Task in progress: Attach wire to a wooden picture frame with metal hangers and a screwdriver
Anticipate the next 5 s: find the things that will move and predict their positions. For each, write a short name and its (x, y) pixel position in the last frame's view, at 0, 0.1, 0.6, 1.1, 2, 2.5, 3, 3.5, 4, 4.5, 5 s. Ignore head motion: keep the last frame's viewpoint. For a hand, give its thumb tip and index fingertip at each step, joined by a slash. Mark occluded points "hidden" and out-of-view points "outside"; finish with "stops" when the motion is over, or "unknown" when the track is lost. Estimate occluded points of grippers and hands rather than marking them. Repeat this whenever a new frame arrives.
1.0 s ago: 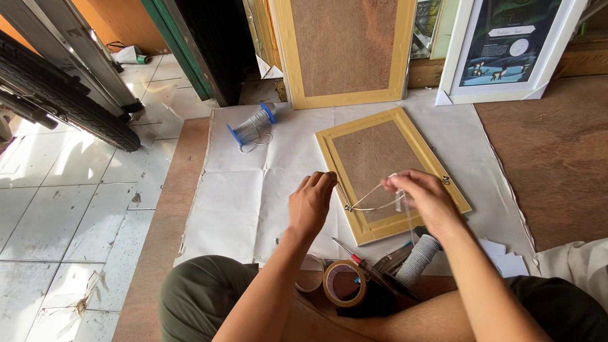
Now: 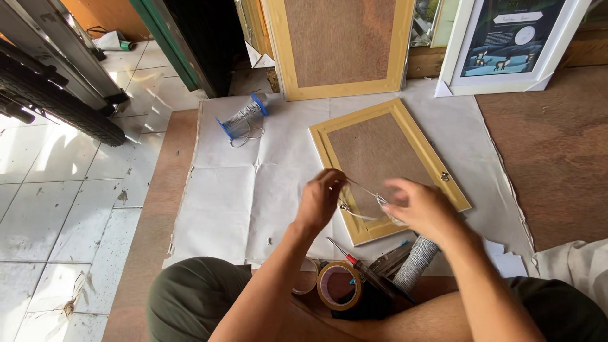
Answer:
small wooden picture frame: (388, 169) (388, 169) (388, 169) (388, 169) (388, 169) (388, 169) (384, 169) (366, 164) (365, 168) (365, 161) (365, 161)
piece of white hanging cord: (371, 198) (372, 210) (344, 203) (347, 202) (394, 178) (365, 200) (408, 176) (425, 172) (410, 207) (388, 224) (377, 220)
left hand: (344, 184)/(348, 184) (331, 178)/(335, 178) (325, 179)/(328, 179) (321, 182)/(323, 182) (335, 181)/(335, 181) (354, 186)/(352, 184) (344, 175)/(368, 195) (337, 202)/(338, 194) (327, 212)/(327, 187) (415, 186)/(412, 187) (413, 182)/(417, 178)
right hand: (384, 206)/(383, 192) (412, 216)/(411, 219) (363, 236)/(367, 216) (488, 191)/(487, 197) (435, 158)/(427, 153) (363, 188)/(352, 179) (467, 169)/(445, 170) (520, 144)/(511, 148) (476, 164)/(464, 168) (425, 196)/(427, 195) (419, 193)/(422, 197)

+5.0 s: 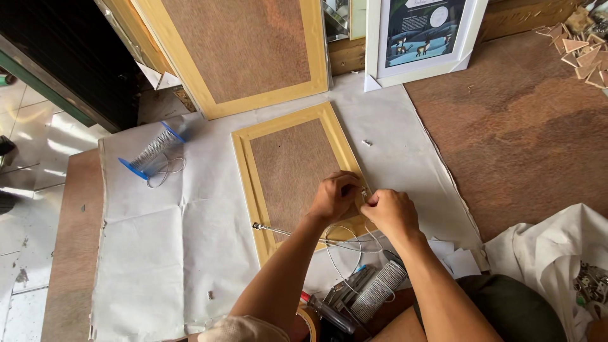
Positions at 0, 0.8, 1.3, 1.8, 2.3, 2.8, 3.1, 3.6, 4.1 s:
piece of white hanging cord: (328, 241) (330, 241) (331, 241) (287, 230) (290, 218) (289, 218) (289, 218) (301, 213) (313, 213)
left hand: (357, 191)/(361, 186) (360, 194)/(362, 185) (359, 190)/(368, 183) (361, 167)/(362, 162) (359, 192)/(363, 184) (358, 191)/(362, 183) (358, 188)/(365, 182) (368, 175)/(359, 168) (373, 192)/(378, 177)
right hand: (365, 204)/(369, 207) (366, 199)/(371, 201) (366, 193)/(370, 194) (369, 177)/(366, 175) (372, 193)/(377, 185) (366, 203)/(370, 209) (366, 197)/(369, 201) (370, 181)/(370, 181) (388, 187)/(390, 178)

